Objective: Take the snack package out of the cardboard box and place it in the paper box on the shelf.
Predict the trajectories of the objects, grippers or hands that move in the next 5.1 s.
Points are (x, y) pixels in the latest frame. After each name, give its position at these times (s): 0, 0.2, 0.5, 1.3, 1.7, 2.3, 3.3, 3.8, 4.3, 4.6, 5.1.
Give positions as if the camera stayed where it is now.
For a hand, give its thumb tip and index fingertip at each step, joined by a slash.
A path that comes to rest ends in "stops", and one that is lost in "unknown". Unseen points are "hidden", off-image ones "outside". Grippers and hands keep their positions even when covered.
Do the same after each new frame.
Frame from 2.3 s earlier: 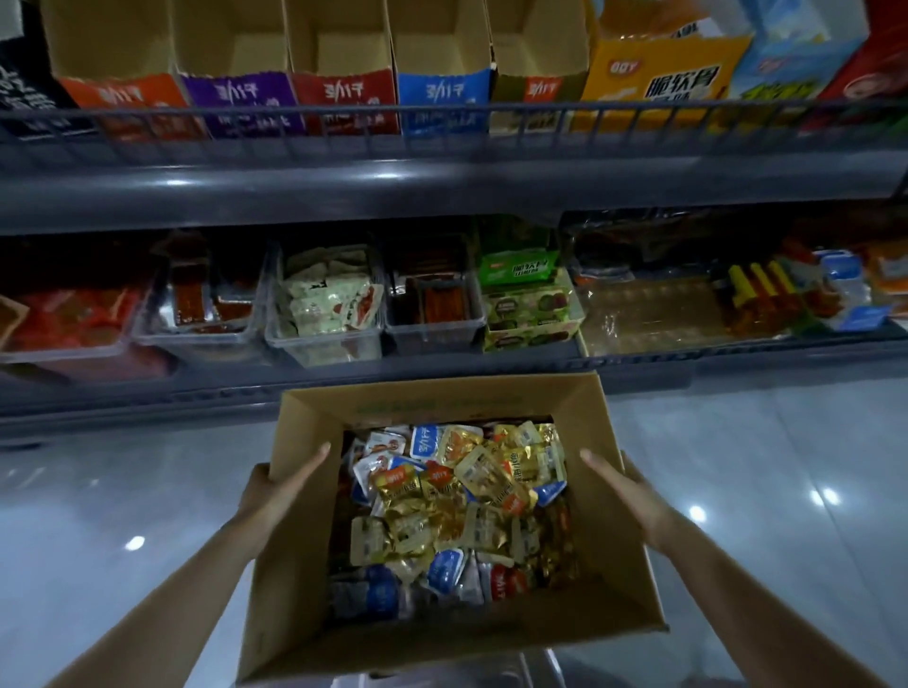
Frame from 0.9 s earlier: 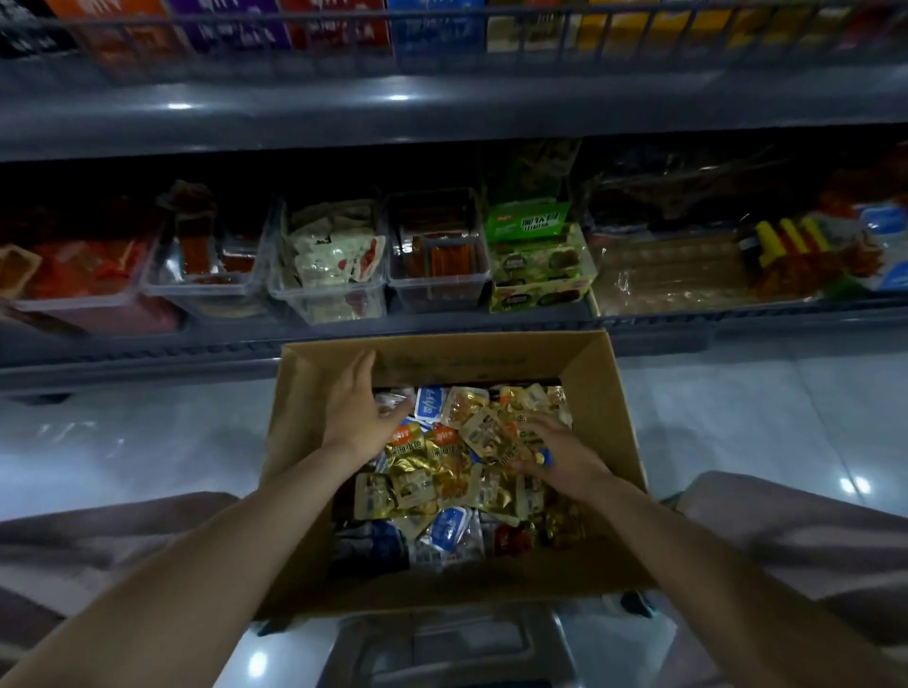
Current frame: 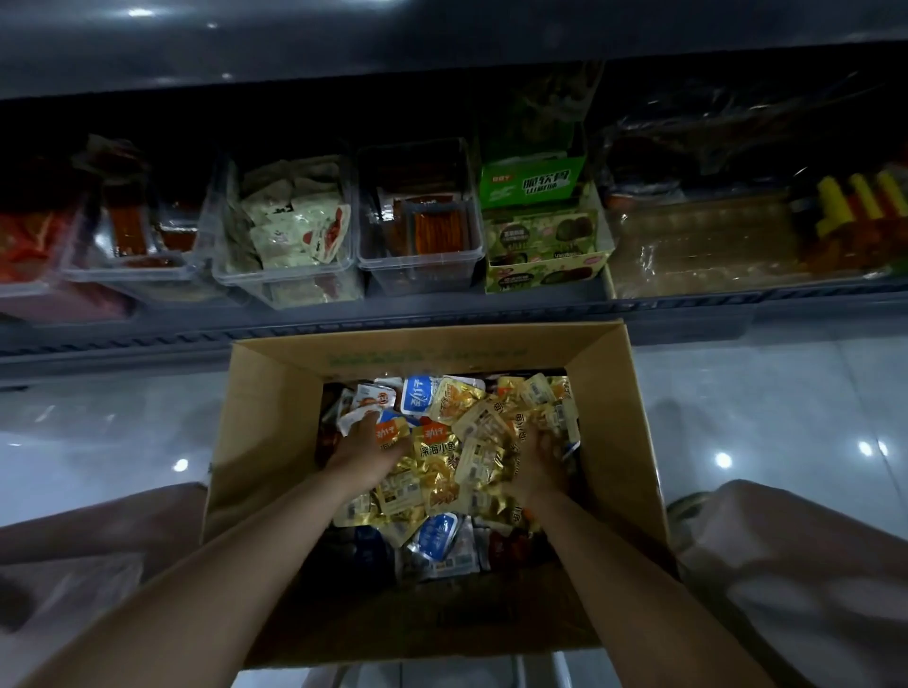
bunch of gold snack packets: (492, 451) (491, 471) (480, 481) (418, 33) outside (396, 48) (339, 14) hidden outside outside outside
left hand: (416, 435)/(384, 411) (414, 432)/(381, 412) (422, 429)/(390, 411) outside outside (443, 97)/outside (433, 122)/outside unknown
right hand: (497, 489)/(523, 425) (491, 500)/(527, 467) (486, 493)/(504, 461) outside/(534, 49) outside unknown

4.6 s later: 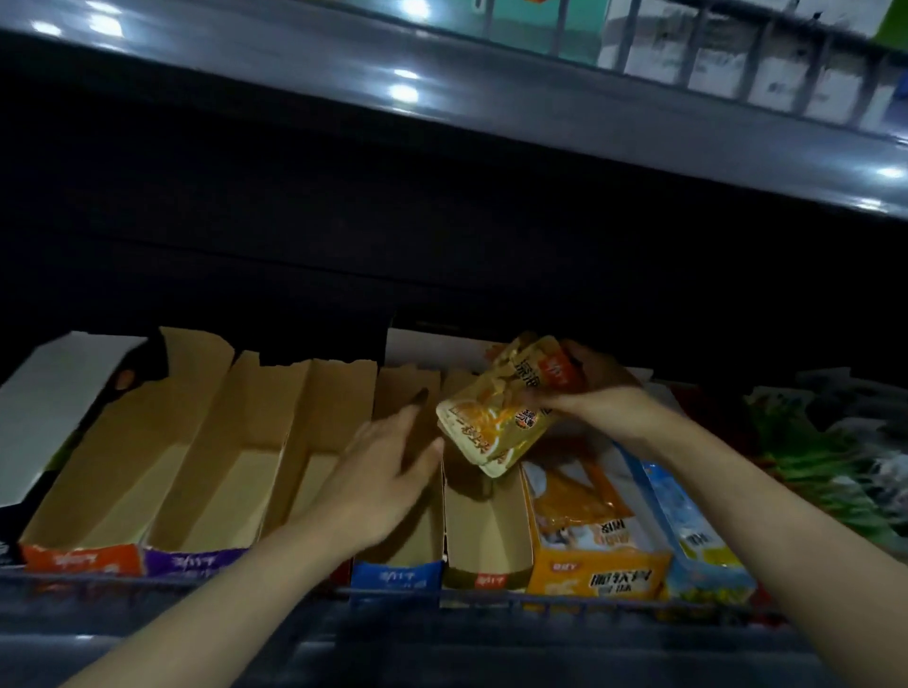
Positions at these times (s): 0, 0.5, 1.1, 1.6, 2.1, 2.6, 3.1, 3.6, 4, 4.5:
bunch of gold snack packets: (505, 404) (476, 428) (470, 435) (473, 437) (472, 464) stops
left hand: (450, 438)/(423, 387) (455, 491)/(443, 404) (456, 490)/(443, 406) (465, 501)/(446, 416) outside outside outside outside outside outside
right hand: (511, 397)/(535, 343) (466, 417)/(461, 357) (470, 428)/(463, 375) (491, 424)/(490, 382) outside outside outside outside outside outside

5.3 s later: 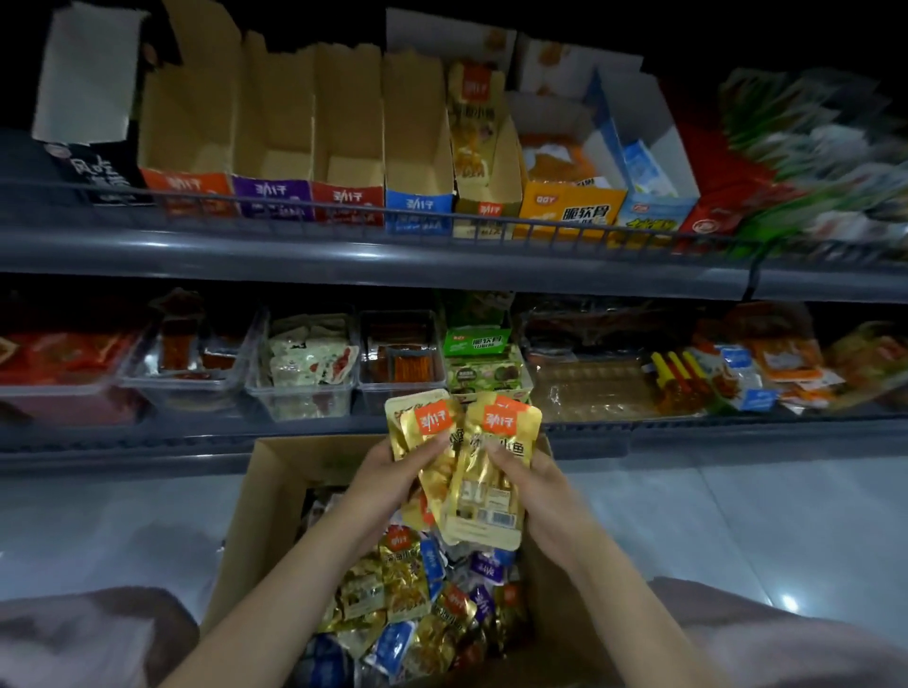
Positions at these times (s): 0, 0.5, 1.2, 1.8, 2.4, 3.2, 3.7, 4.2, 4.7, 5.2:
bunch of gold snack packets: (465, 465) (440, 443) (464, 426) (449, 441) (450, 429) (431, 417) (441, 414) (466, 243) (492, 93) (503, 67)
left hand: (449, 431)/(447, 432) (415, 387)/(422, 396) (423, 419)/(436, 402) (421, 408)/(423, 420) (446, 417)/(463, 425) (430, 373)/(462, 389) (441, 367)/(467, 402) (447, 190)/(443, 167) (476, 112)/(461, 58) (478, 90)/(466, 69)
right hand: (481, 444)/(474, 446) (467, 444)/(453, 441) (485, 413)/(476, 413) (495, 415)/(483, 417) (477, 395)/(473, 384) (457, 386)/(427, 381) (454, 386)/(454, 347) (488, 216)/(506, 188) (486, 92)/(560, 12) (496, 80)/(517, 46)

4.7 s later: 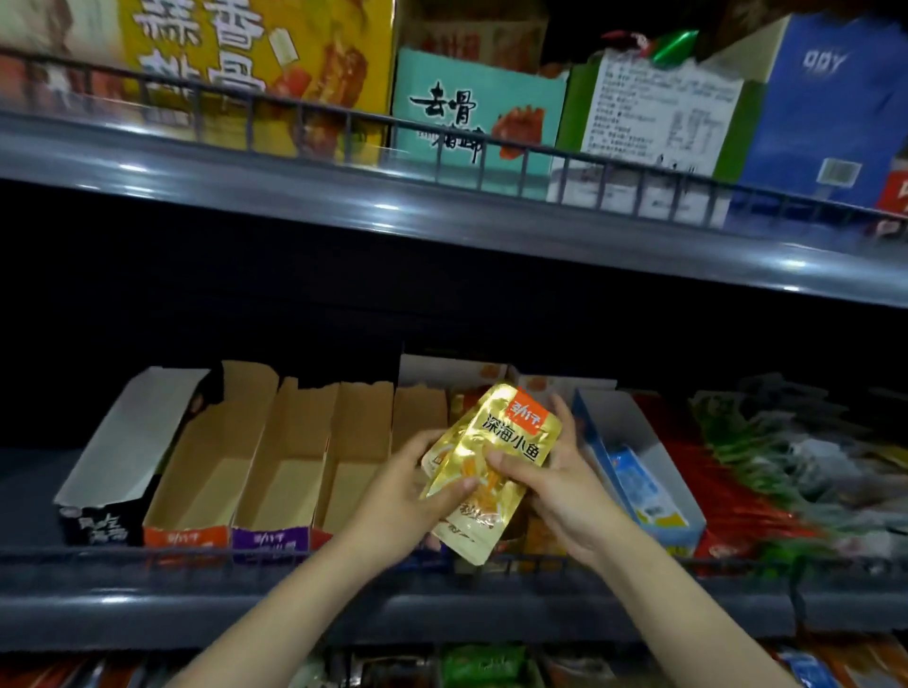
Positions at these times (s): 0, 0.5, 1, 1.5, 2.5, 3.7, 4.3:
bunch of gold snack packets: (490, 468) (498, 428) (485, 436) (478, 450) (476, 490) (475, 456) (477, 460)
left hand: (475, 486)/(461, 433) (476, 447)/(465, 422) (463, 491)/(458, 419) (462, 491)/(458, 423) (470, 493)/(458, 421) (469, 505)/(453, 424) (481, 499)/(453, 421)
right hand: (484, 463)/(542, 388) (492, 435)/(508, 396) (482, 441)/(481, 387) (482, 453)/(472, 386) (482, 424)/(474, 400) (468, 457)/(472, 399) (466, 474)/(477, 402)

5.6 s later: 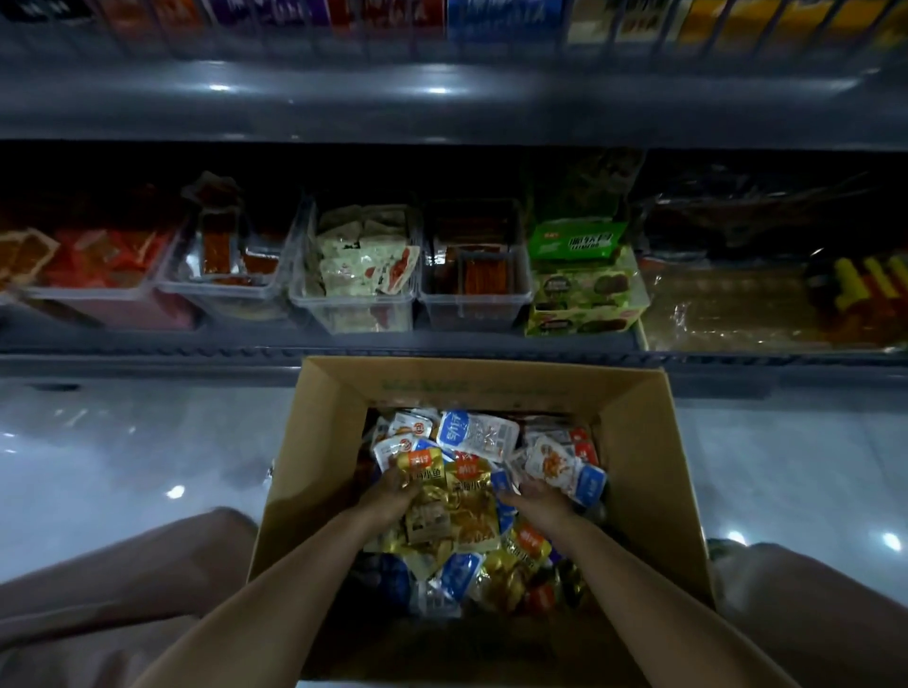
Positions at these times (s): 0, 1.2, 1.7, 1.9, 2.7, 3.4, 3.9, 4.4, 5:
bunch of gold snack packets: (450, 499) (473, 483) (497, 433) (506, 387) (600, 384) (614, 453) (639, 442) (671, 306) outside
left hand: (423, 481)/(411, 465) (459, 491)/(460, 494) (494, 465)/(471, 437) (501, 413)/(490, 392) (504, 311)/(533, 345) (529, 315)/(638, 367) (649, 348)/(615, 343) (704, 198)/(698, 177) outside
right hand: (497, 491)/(510, 475) (483, 493)/(485, 494) (500, 427)/(502, 428) (524, 381)/(525, 369) (693, 347)/(634, 325) (659, 441)/(603, 392) (662, 406)/(633, 361) (706, 273)/(796, 33) outside

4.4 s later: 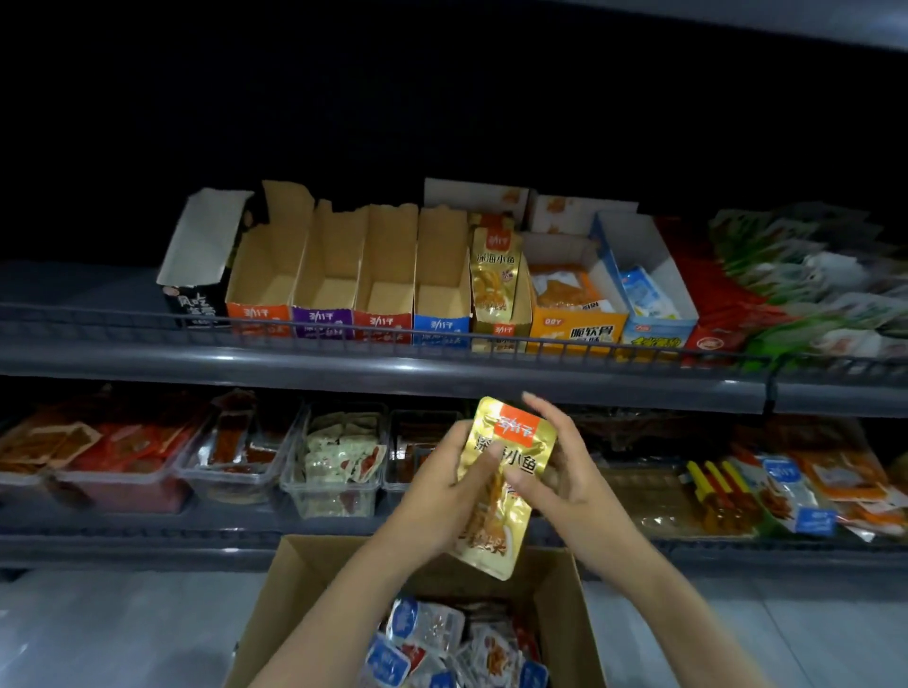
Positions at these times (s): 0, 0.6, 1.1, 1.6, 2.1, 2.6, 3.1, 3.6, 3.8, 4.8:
bunch of gold snack packets: (499, 485) (505, 257) (505, 247) (508, 251) (501, 264) (498, 283) stops
left hand: (505, 441)/(510, 430) (502, 231)/(492, 211) (506, 230)/(493, 216) (510, 233)/(495, 216) (500, 262)/(482, 247) (492, 279)/(477, 243) (488, 277)/(470, 234) (482, 273)/(467, 226) (454, 341)/(446, 295) (312, 667)/(263, 585)
right hand: (505, 471)/(523, 391) (511, 252)/(514, 187) (510, 242)/(510, 185) (516, 243)/(518, 186) (512, 255)/(508, 203) (502, 276)/(498, 228) (501, 267)/(509, 224) (508, 265)/(519, 212) (506, 335)/(508, 276) outside/(416, 661)

